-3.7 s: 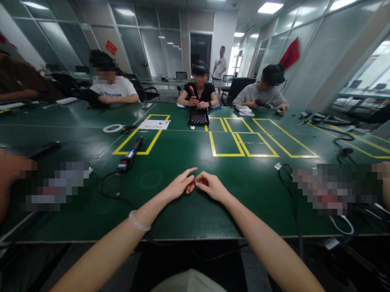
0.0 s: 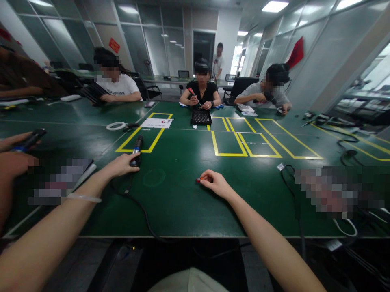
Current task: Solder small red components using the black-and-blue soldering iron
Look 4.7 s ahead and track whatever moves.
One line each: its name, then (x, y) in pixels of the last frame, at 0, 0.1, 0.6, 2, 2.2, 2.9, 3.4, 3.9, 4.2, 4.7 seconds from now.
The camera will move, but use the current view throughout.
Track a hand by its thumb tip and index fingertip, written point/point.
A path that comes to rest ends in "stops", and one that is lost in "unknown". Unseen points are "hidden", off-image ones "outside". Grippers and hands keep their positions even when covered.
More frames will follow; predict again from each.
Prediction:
black-and-blue soldering iron: (137, 150) (140, 151) (183, 163) (198, 163) (199, 162) (151, 154) (138, 149) (135, 152) stops
small red component: (198, 180) (198, 181) (199, 179) (202, 178) (198, 178) (147, 166) (135, 161) (170, 168) (195, 173) (197, 180)
left hand: (138, 168)/(139, 155) (144, 169)/(143, 155) (186, 185)/(188, 168) (202, 182)/(199, 167) (200, 181)/(198, 166) (151, 167)/(149, 155) (137, 162)/(131, 156) (158, 155)/(158, 156) (195, 169)/(198, 163) (196, 175)/(201, 169)

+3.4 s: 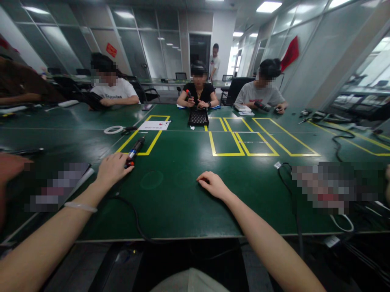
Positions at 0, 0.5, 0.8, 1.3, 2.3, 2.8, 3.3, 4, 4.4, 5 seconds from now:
small red component: (132, 164) (166, 170) (191, 174) (193, 181) stops
left hand: (134, 165)/(128, 159) (154, 157)/(155, 158) (190, 170)/(194, 164) (192, 176)/(197, 170) (194, 180)/(193, 179) (192, 178)/(192, 179) (192, 180)/(192, 184) (184, 173)/(185, 172) (128, 173)/(132, 155) (139, 176)/(145, 160)

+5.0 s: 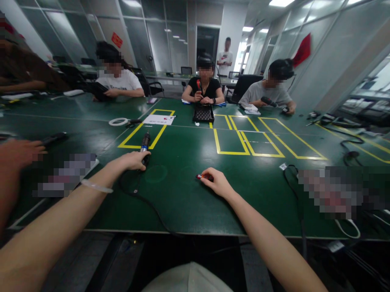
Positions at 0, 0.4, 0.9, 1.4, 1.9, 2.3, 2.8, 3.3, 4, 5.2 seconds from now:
black-and-blue soldering iron: (145, 148) (188, 165) (199, 166) (199, 165) (196, 164) (175, 155) (139, 144) (137, 144) stops
left hand: (145, 169)/(151, 153) (186, 189)/(192, 170) (195, 192)/(201, 173) (204, 186)/(202, 173) (194, 182)/(195, 175) (173, 173)/(174, 167) (142, 156)/(141, 151) (138, 149)/(132, 151) (205, 174)/(208, 170) (202, 177)/(202, 175)

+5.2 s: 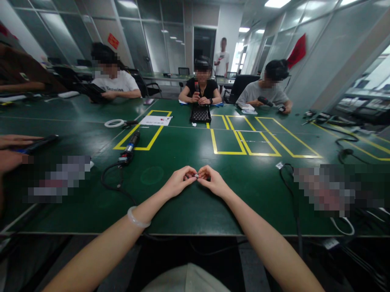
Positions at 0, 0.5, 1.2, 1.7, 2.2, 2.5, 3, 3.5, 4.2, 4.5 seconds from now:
black-and-blue soldering iron: (130, 148) (130, 148) (130, 148) (132, 145) (142, 151) (170, 159) (194, 164) stops
left hand: (197, 178)/(197, 176) (197, 178)/(199, 176) (195, 178)/(198, 173) (143, 156)/(132, 146) (149, 164)/(139, 159) (175, 175)/(167, 163) (194, 184)/(188, 166) (194, 184)/(188, 167) (195, 182)/(189, 166) (196, 180)/(196, 166)

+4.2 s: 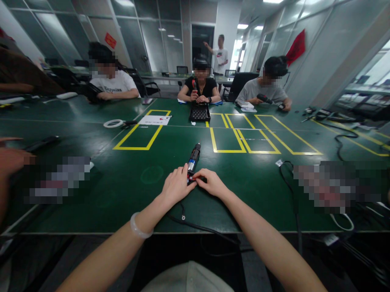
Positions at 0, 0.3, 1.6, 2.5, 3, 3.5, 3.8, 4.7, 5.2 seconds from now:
black-and-blue soldering iron: (193, 163) (192, 162) (131, 146) (127, 149) stops
small red component: (191, 178) hidden (130, 156) (195, 175) (196, 173) stops
left hand: (195, 181)/(188, 164) (196, 179)/(196, 165) (136, 157)/(128, 150) (196, 168)/(199, 168) (195, 173)/(199, 172) (196, 175)/(197, 173) (196, 176)/(197, 173) (196, 176)/(198, 174) (177, 160)/(177, 150)
right hand: (197, 180)/(193, 180) (199, 180)/(194, 177) (201, 179)/(197, 179) (197, 180)/(195, 174) (197, 175)/(198, 177) (197, 177)/(198, 172) stops

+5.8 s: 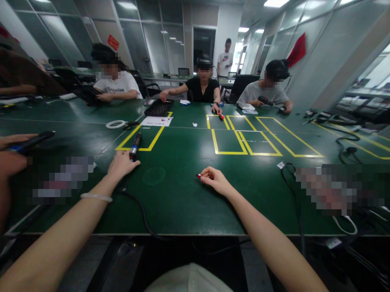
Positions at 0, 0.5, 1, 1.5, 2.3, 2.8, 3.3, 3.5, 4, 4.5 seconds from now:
black-and-blue soldering iron: (135, 148) (178, 158) (199, 164) (198, 163) (181, 161) (146, 152) (138, 149) (137, 149) stops
small red component: (199, 175) (198, 178) (200, 178) (196, 178) (177, 174) (143, 165) (136, 160) (148, 163) (185, 172) (197, 178)
left hand: (140, 161)/(132, 154) (181, 175)/(176, 162) (198, 183)/(196, 167) (199, 181)/(195, 166) (180, 175)/(178, 160) (147, 164)/(142, 153) (139, 161)/(134, 155) (137, 158)/(132, 158) (187, 165)/(190, 166) (198, 173)/(203, 170)

